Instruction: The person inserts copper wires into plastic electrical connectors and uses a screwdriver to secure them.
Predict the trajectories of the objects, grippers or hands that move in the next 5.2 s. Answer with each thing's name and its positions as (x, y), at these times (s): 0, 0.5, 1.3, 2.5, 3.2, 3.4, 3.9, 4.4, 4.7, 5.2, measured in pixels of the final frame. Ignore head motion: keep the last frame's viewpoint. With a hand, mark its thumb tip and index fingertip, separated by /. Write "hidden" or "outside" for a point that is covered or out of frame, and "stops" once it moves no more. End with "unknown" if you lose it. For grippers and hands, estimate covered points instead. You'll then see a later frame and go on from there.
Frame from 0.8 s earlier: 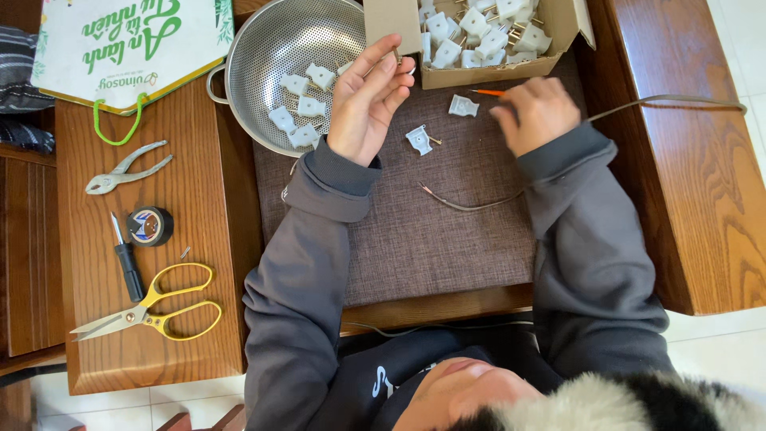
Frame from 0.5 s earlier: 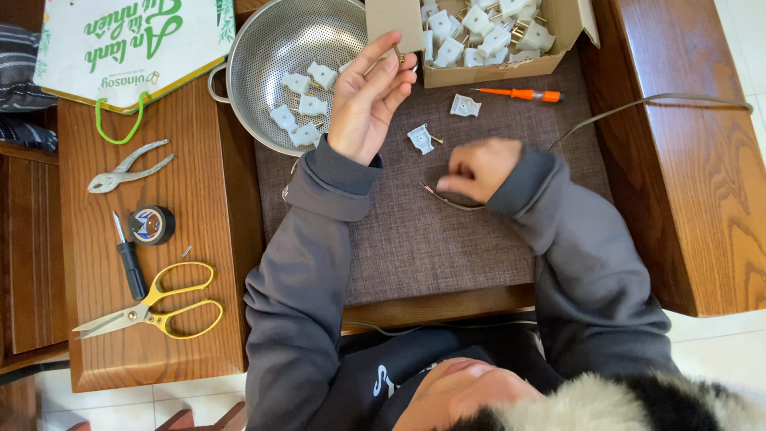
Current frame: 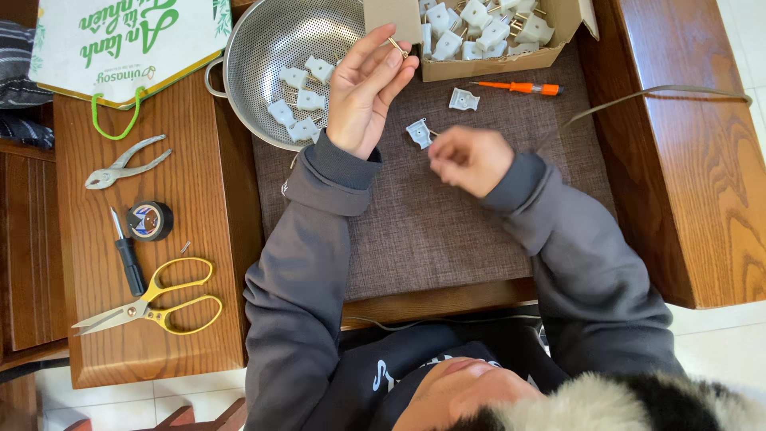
brass plug pin: (397, 47) (382, 39) (410, 57) (411, 58) (414, 58) (412, 58) (412, 58) (408, 60) (404, 57) (402, 58)
grey-brown cable with stripped copper ends: (574, 119) (563, 72) (571, 68) (572, 72) (571, 76) (572, 76) (574, 76) (581, 83) stops
left hand: (398, 59)/(392, 28) (385, 50)/(385, 30) (411, 67)/(409, 49) (416, 67)/(424, 57) (421, 67)/(428, 65) (416, 67)/(426, 60) (418, 70)/(428, 61) (417, 70)/(423, 67) (413, 68)/(418, 65) (411, 69)/(414, 66)
right hand: (432, 164)/(430, 155) (424, 53)/(427, 62) (437, 67)/(444, 76) (433, 67)/(435, 72) (432, 65)/(446, 70) (440, 66)/(445, 73) (437, 62)/(451, 66) (443, 61)/(454, 63) (440, 75)/(450, 64) (435, 70)/(448, 68)

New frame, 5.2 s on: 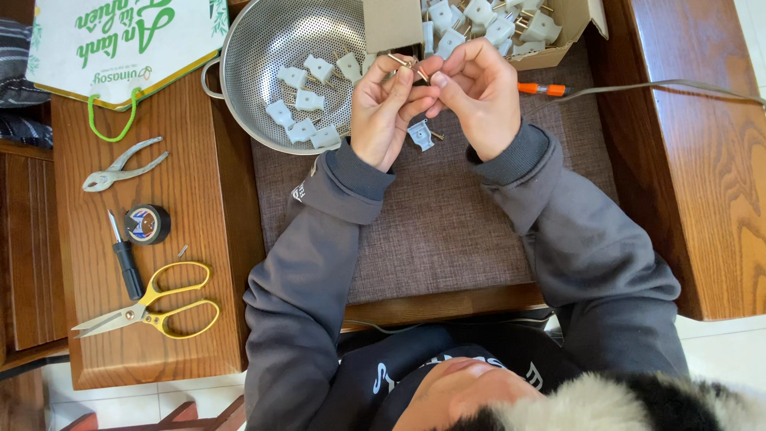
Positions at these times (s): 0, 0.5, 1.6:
brass plug pin: (400, 61) (404, 61) (437, 92)
grey-brown cable with stripped copper ends: (586, 91) (587, 97) (603, 84)
orange tester screwdriver: (528, 89) (528, 89) (509, 100)
left hand: (410, 72)/(413, 69) (411, 70)/(421, 65) (441, 103)/(451, 96)
right hand: (434, 75)/(447, 73) (433, 74)/(451, 72) (535, 85)/(530, 91)

